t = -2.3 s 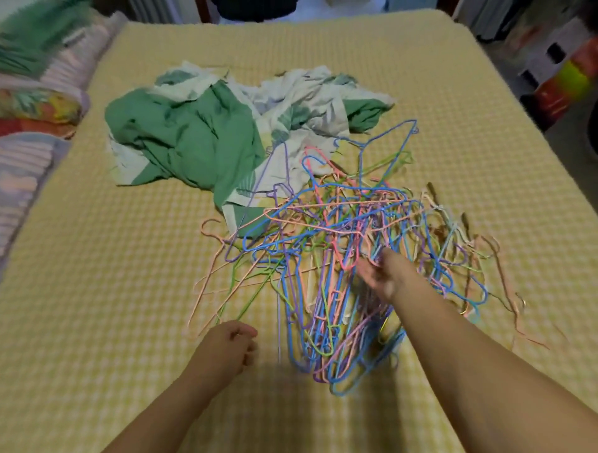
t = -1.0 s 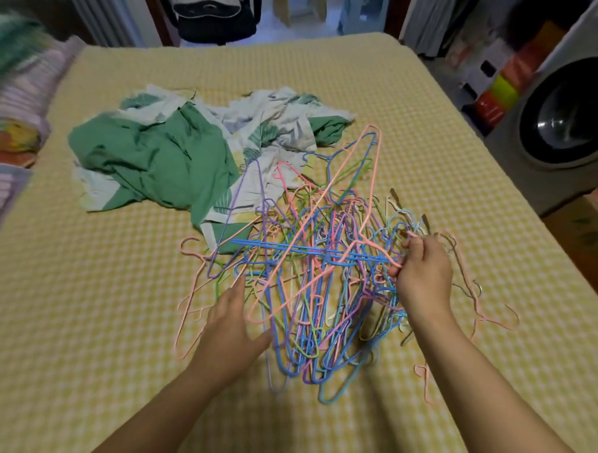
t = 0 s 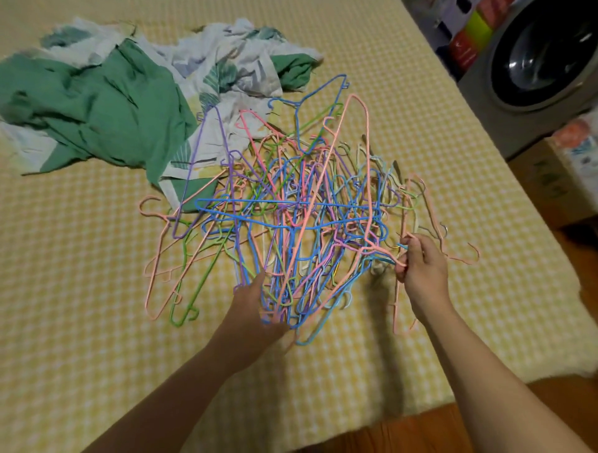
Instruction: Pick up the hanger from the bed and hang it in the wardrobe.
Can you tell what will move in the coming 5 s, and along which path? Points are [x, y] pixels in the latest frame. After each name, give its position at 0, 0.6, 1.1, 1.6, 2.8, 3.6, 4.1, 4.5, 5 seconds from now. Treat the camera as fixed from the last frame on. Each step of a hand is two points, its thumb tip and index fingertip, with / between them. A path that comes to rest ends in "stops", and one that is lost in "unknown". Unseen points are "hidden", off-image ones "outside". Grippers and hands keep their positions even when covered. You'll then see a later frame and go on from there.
pink hanger: [336, 229] [151, 231] [135, 238] [170, 217] [192, 193] [192, 163] [402, 361] hidden hidden
blue hanger: [288, 215] [289, 215] [288, 193] [299, 212] [310, 231] [330, 259] [405, 370] outside hidden
left hand: [292, 330]/[280, 279] [125, 344]/[101, 320] [122, 354]/[99, 329] [151, 326]/[131, 302] [176, 294]/[153, 267] [188, 290]/[174, 280] outside unknown
right hand: [414, 240]/[400, 242] [323, 221]/[322, 244] [300, 222]/[294, 207] [323, 252]/[310, 232] [370, 254]/[344, 244] [412, 269]/[386, 264] [545, 323]/[493, 308] unknown

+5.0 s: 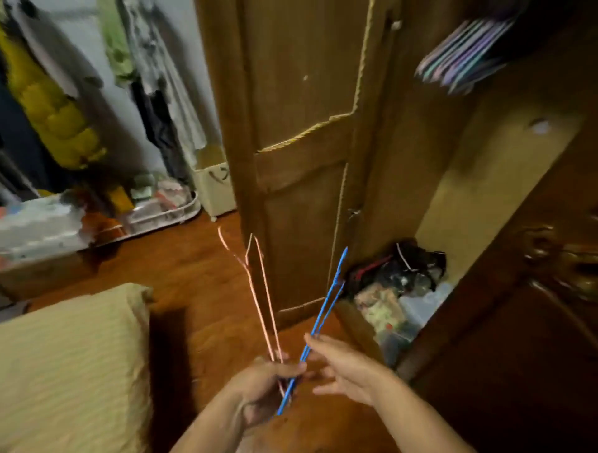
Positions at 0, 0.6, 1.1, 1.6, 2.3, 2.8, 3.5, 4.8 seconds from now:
pink hanger: [262, 299] [375, 198] [435, 108] [501, 8] [486, 20] [483, 18] [483, 18] hidden
blue hanger: [320, 322] [425, 240] [484, 146] [529, 77] [528, 58] [525, 29] [501, 19] hidden
left hand: [313, 386]/[301, 368] [379, 258]/[378, 258] [402, 149]/[422, 147] [497, 42]/[514, 28] [481, 61]/[478, 56] [444, 48]/[448, 40] [423, 55]/[425, 50] outside
right hand: [302, 340]/[303, 346] [424, 251]/[416, 244] [458, 164]/[464, 157] [511, 99]/[517, 87] [518, 76]/[515, 72] [512, 37]/[517, 41] [486, 30]/[513, 25] outside

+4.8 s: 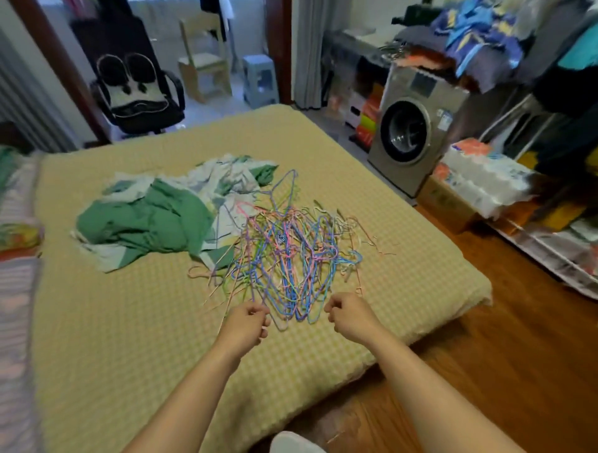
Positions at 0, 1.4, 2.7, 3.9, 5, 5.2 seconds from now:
purple hanger: hidden [259, 246] [200, 272] [265, 232] [311, 200] [295, 204]
green hanger: hidden [282, 213] [277, 216] [337, 212] [345, 206] [345, 209]
left hand: [259, 317]/[270, 315] [257, 280]/[253, 294] [209, 306]/[194, 303] [272, 264]/[274, 267] [300, 234]/[297, 231] [300, 237]/[295, 236]
right hand: [334, 310]/[327, 316] [317, 282]/[311, 285] [283, 240]/[280, 237] [332, 256]/[331, 249] [339, 243]/[342, 239] [339, 247]/[342, 243]

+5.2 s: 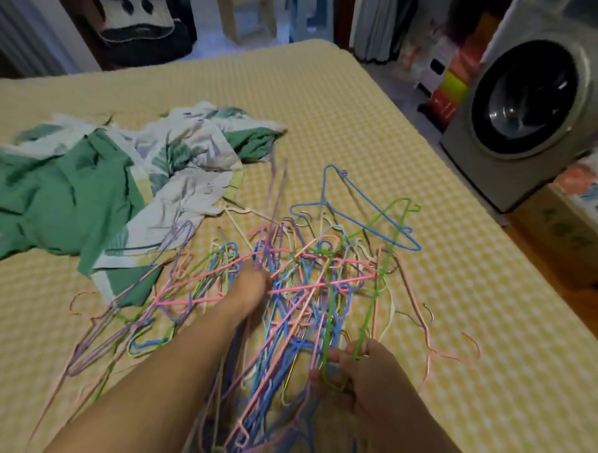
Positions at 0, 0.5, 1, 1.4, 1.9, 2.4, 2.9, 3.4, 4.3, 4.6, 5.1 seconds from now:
purple hanger: [274, 210] [258, 205] [258, 213] [302, 222] [259, 217] [222, 220] hidden hidden hidden outside hidden
green hanger: [363, 276] [362, 241] [374, 251] [366, 239] [383, 257] [477, 292] hidden hidden hidden hidden hidden
left hand: [269, 282]/[262, 275] [274, 285]/[271, 281] [273, 289]/[267, 284] [265, 294]/[263, 290] [263, 292]/[248, 281] [199, 359]/[215, 349] [173, 12]/outside outside outside outside unknown
right hand: [330, 360]/[340, 352] [336, 338]/[346, 336] [370, 348]/[371, 338] [352, 340]/[357, 336] [376, 337]/[372, 320] outside/[496, 449] unknown

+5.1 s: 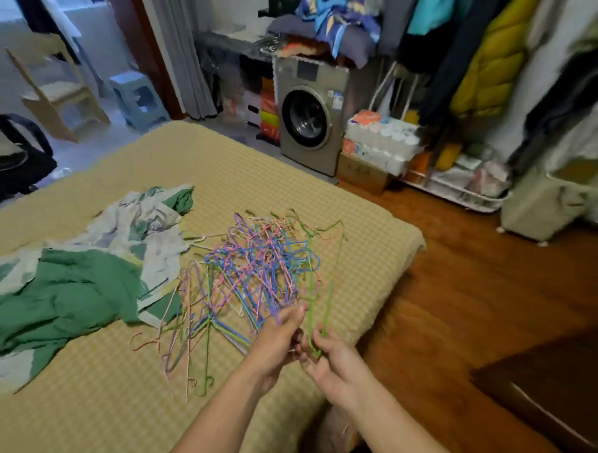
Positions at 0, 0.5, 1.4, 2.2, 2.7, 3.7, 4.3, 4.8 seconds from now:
purple hanger: [262, 266] [417, 298] [437, 307] outside hidden hidden hidden hidden
green hanger: [320, 276] [403, 337] [430, 316] outside hidden hidden hidden hidden
left hand: [304, 308]/[314, 312] [357, 338]/[342, 342] [347, 257]/[331, 237] outside outside unknown
right hand: [306, 335]/[310, 328] [445, 343]/[488, 298] [482, 364]/[474, 371] outside unknown

